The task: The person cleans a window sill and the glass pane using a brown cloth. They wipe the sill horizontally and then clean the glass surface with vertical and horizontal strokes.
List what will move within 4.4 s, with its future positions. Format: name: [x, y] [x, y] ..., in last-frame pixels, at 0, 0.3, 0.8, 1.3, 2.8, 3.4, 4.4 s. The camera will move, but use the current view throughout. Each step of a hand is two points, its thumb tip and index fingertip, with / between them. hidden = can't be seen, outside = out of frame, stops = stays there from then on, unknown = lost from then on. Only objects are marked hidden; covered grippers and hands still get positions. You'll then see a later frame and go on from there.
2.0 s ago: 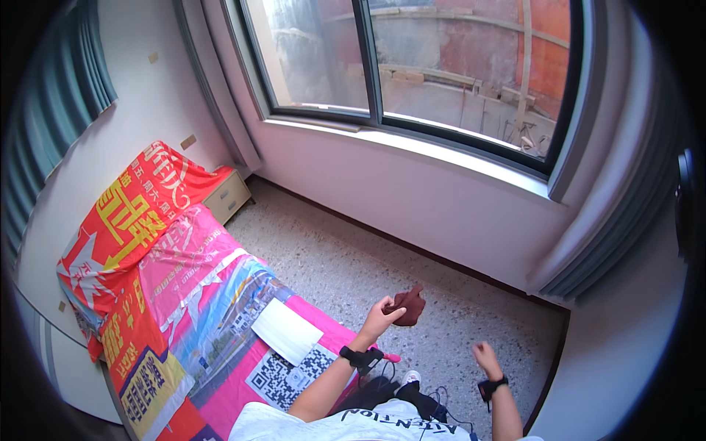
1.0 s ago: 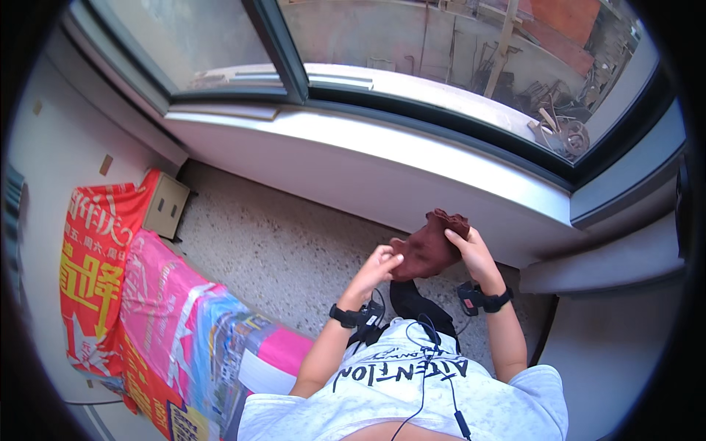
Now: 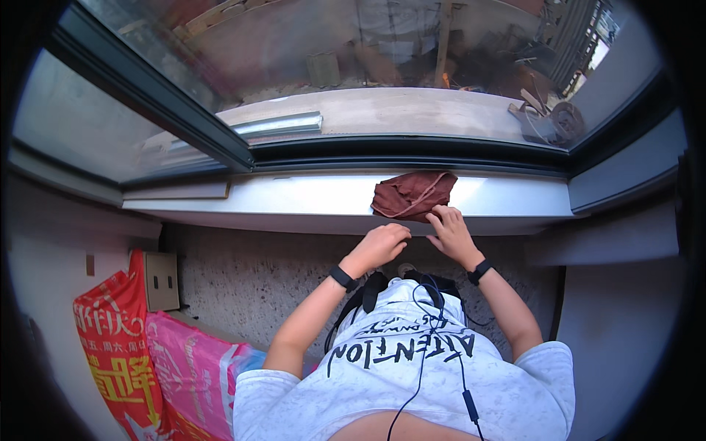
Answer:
brown cloth: [413, 195] [414, 195] [411, 192] [415, 191] [401, 173] [399, 206] [348, 196]
left hand: [404, 245]/[408, 237] [408, 232]/[413, 214] [406, 215]/[404, 207] [404, 202]/[402, 197] [378, 158]/[388, 152] [379, 168]/[380, 162] [308, 261]/[306, 255]
right hand: [434, 234]/[427, 217] [435, 225]/[428, 210] [496, 205]/[503, 184] [531, 420]/[594, 390] [443, 158]/[439, 154] [442, 168]/[439, 166] [337, 218]/[325, 193]

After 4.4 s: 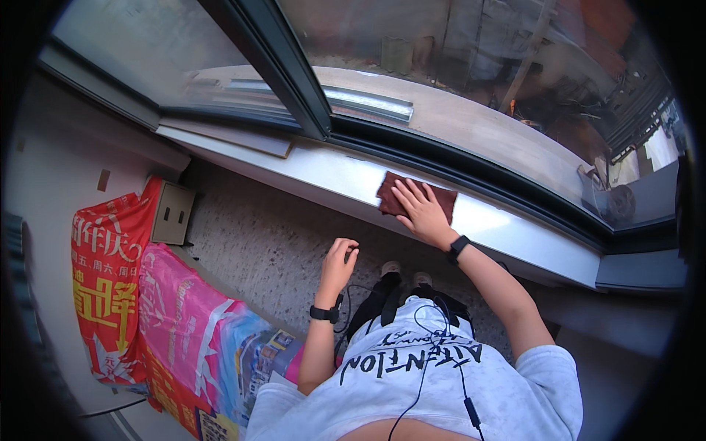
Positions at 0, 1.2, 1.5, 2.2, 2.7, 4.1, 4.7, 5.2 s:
brown cloth: [417, 200] [460, 219] [451, 216] [555, 257] [544, 252] [333, 169] [285, 166] [243, 154]
left hand: [357, 252]/[356, 245] [402, 205]/[394, 180] [394, 197]/[381, 173] unknown
right hand: [398, 217]/[395, 188] [441, 224]/[450, 201] [434, 227]/[435, 204] [546, 259]/[554, 242] [535, 259]/[539, 239] [336, 179]/[311, 168] [283, 173]/[268, 166] [236, 165]/[232, 159]

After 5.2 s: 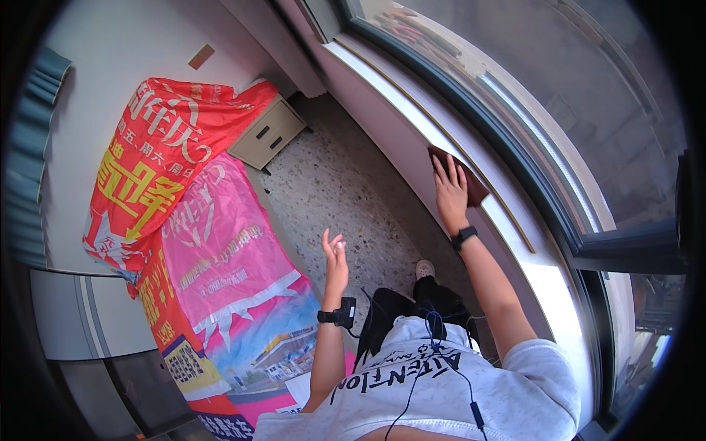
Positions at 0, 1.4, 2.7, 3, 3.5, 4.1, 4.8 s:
brown cloth: [458, 178] [345, 65] [375, 99] [367, 150] [386, 78] [384, 131] [417, 173]
left hand: [336, 242]/[325, 230] [241, 136]/[243, 136] [289, 68]/[296, 68] [316, 63]/[324, 60] [348, 62]/[359, 55] [389, 111]/[391, 135] [423, 150]/[430, 183]
right hand: [440, 183]/[438, 170] [329, 74]/[327, 69] [368, 107]/[366, 98] [382, 153]/[394, 152] [373, 82]/[380, 66] [385, 138]/[413, 133] [393, 151]/[429, 170]

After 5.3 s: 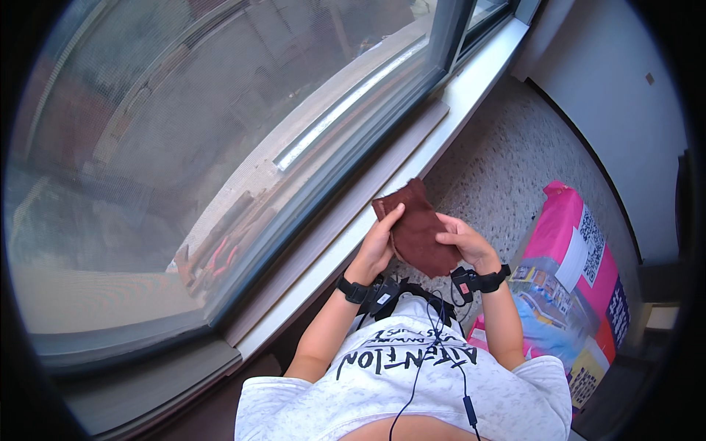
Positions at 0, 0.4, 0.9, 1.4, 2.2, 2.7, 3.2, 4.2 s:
brown cloth: [417, 228] [422, 213] [439, 232] [364, 203] [466, 105] [492, 97] [459, 92] [488, 65]
left hand: [399, 203]/[410, 198] [415, 213]/[423, 205] [421, 208]/[409, 195] [341, 236]/[324, 222] [328, 215]/[316, 218] [459, 142]/[449, 140] [463, 97]/[457, 95] [481, 61]/[476, 53]
right hand: [434, 238]/[419, 217] [428, 242]/[420, 214] [456, 214]/[434, 203] [359, 220]/[339, 210] [478, 103]/[469, 97] [482, 101]/[481, 96] [452, 108]/[449, 90] [492, 76]/[485, 66]

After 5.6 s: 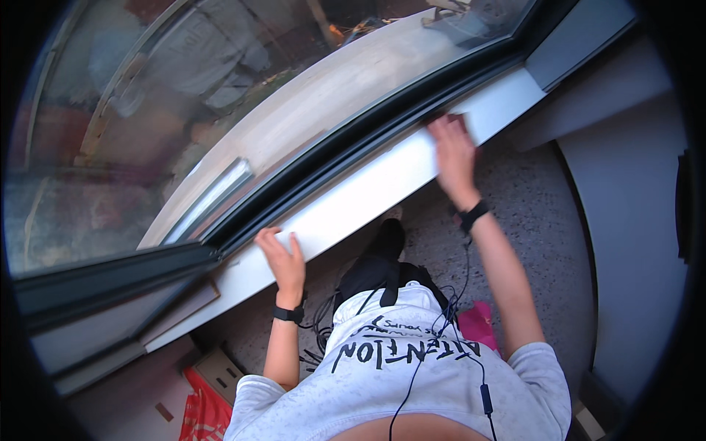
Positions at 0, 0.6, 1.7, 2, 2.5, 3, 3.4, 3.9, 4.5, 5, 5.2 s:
brown cloth: [447, 125] [520, 86] [585, 146] [626, 117] hidden [606, 33] [580, 58] [589, 41] [598, 20] [572, 50] [543, 105]
left hand: [294, 236]/[281, 231] [407, 215]/[388, 182] [588, 112]/[580, 111] [569, 85]/[562, 83] [571, 99]/[570, 108] [572, 100]/[567, 99] unknown
right hand: [442, 142]/[437, 126] [516, 96]/[512, 81] [591, 150]/[576, 132] [637, 128]/[626, 106] unknown

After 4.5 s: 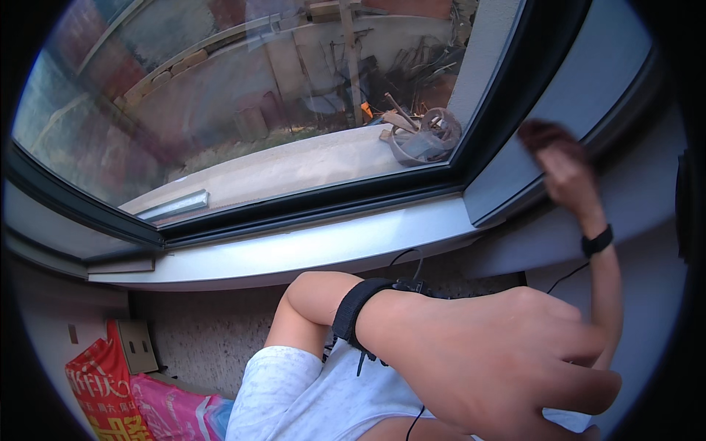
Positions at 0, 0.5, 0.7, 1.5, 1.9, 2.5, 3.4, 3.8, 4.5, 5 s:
brown cloth: [552, 143] [513, 180] [466, 235] [414, 167] outside outside [219, 177] outside [170, 202] [117, 168]
left hand: [539, 437]/outside [449, 292]/[494, 259] [390, 293]/[413, 268] [243, 319]/[244, 309] [201, 314]/[203, 306] [215, 375]/[245, 376] [176, 268]/[180, 262] [183, 315]/[188, 311] [239, 352]/[240, 345] [207, 348]/[208, 340]
right hand: [555, 169]/[543, 151] [504, 197]/[503, 185] [475, 225]/[470, 222] [436, 177]/[414, 145] unknown

